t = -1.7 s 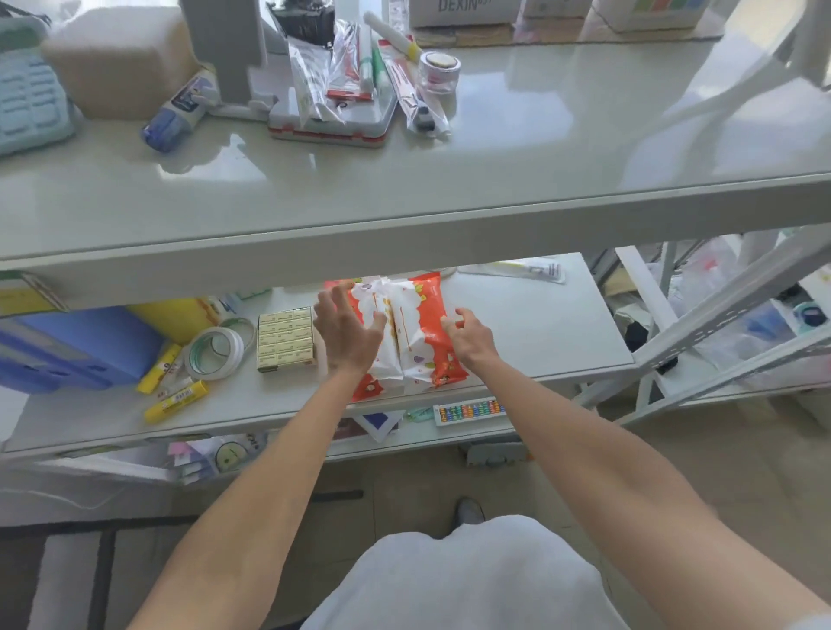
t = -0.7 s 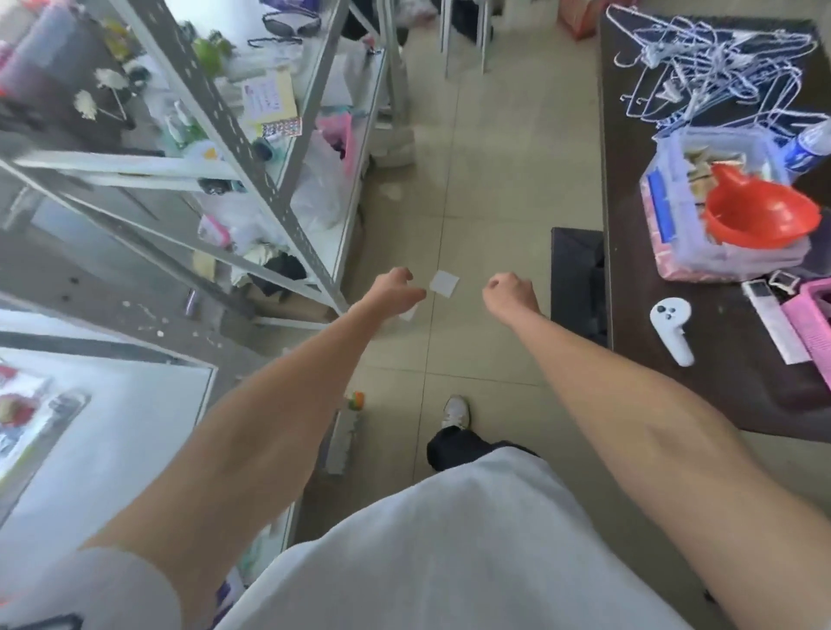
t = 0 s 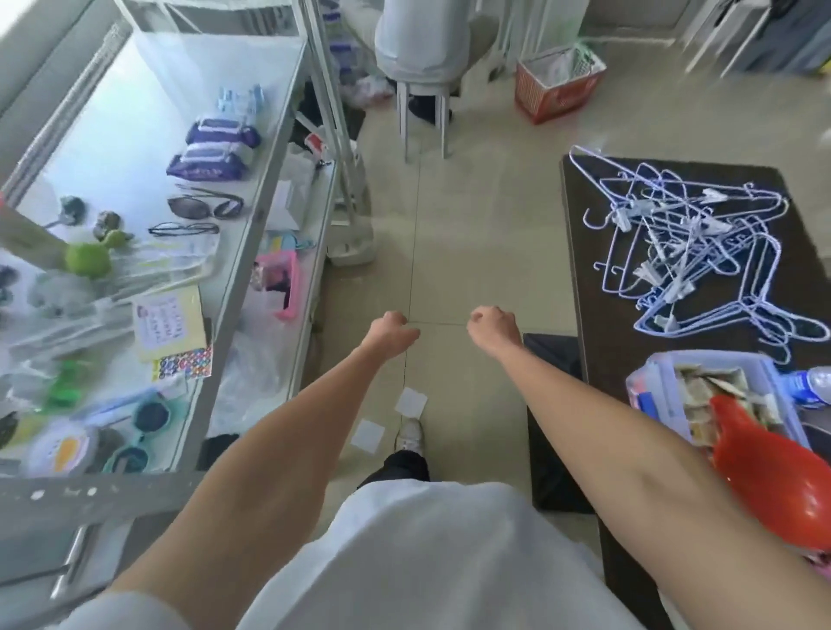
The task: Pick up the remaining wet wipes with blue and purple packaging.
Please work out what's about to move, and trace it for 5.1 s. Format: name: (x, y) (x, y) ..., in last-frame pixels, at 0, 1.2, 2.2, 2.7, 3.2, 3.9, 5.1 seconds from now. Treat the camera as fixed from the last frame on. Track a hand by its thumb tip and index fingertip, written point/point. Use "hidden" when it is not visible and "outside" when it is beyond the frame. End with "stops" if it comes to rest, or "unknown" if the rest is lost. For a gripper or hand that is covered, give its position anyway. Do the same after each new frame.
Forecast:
purple and white wet wipe packs: (216, 149) (218, 75) (203, 82) (189, 85) (196, 106) (202, 115) (321, 185)
light blue wet wipe packs: (240, 101) (240, 101) (240, 101) (240, 101) (240, 101) (219, 104) (291, 169)
left hand: (412, 334)/(404, 335) (244, 137)/(238, 143) (165, 114)/(205, 149) (191, 121)/(185, 156) (199, 126)/(202, 171) (197, 116)/(207, 178) (309, 180)/(306, 204)
right hand: (477, 324)/(471, 327) (301, 118)/(298, 124) (211, 106)/(237, 100) (210, 120)/(229, 117) (215, 115)/(232, 129) (220, 106)/(233, 101) (288, 172)/(285, 188)

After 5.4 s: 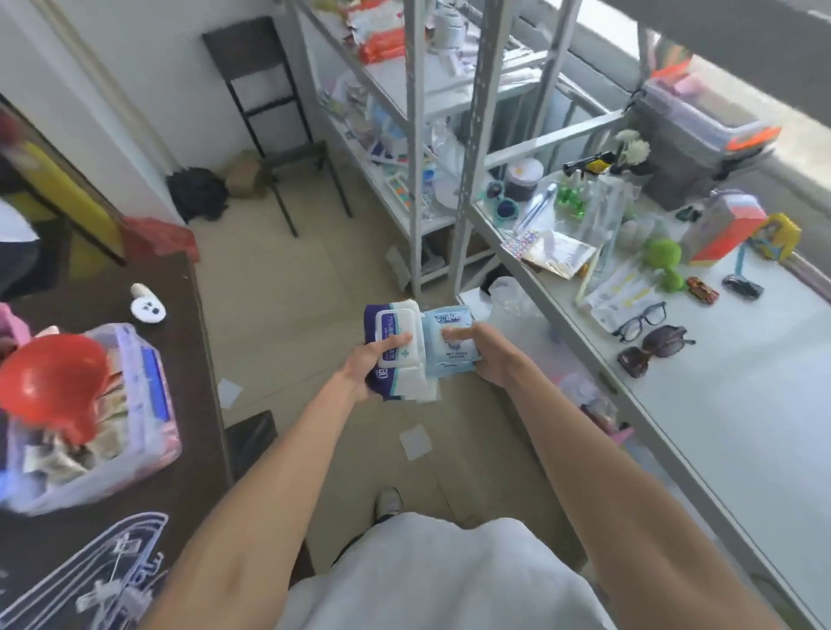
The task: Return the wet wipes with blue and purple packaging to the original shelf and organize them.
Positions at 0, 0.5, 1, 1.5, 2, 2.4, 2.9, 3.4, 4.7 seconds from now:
purple and white wet wipe packs: (399, 349) (302, 298) (261, 194) (241, 116) (277, 51) (344, 29) (386, 45) (404, 49) (396, 47)
light blue wet wipe packs: (449, 340) (359, 290) (307, 182) (282, 115) (310, 59) (366, 40) (404, 60) (424, 88) (419, 77)
orange and white wet wipe pack: (387, 39) (387, 39) (387, 39) (387, 39) (387, 39) (387, 39) (387, 39) (387, 39) (406, 31)
left hand: (413, 343)/(413, 343) (316, 293)/(315, 295) (273, 190)/(271, 198) (251, 114)/(253, 124) (285, 49)/(291, 66) (350, 31)/(361, 50) (392, 50)/(399, 65) (415, 49)/(413, 71) (393, 44)/(392, 47)
right hand: (445, 340)/(436, 329) (358, 296)/(357, 291) (304, 185)/(305, 189) (279, 118)/(285, 124) (309, 63)/(311, 67) (365, 46)/(369, 50) (402, 61)/(410, 64) (421, 85)/(437, 98) (402, 25)/(403, 24)

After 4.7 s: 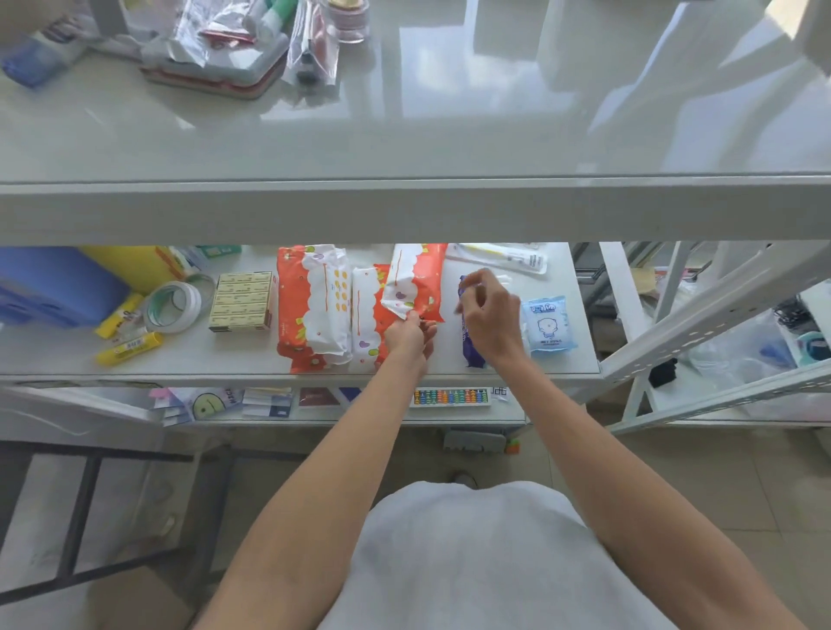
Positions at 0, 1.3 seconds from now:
orange and white wet wipe pack: (413, 282) (375, 304)
left hand: (414, 314)/(426, 320) (323, 308)/(322, 304)
right hand: (472, 294)/(464, 291) (381, 312)/(400, 303)

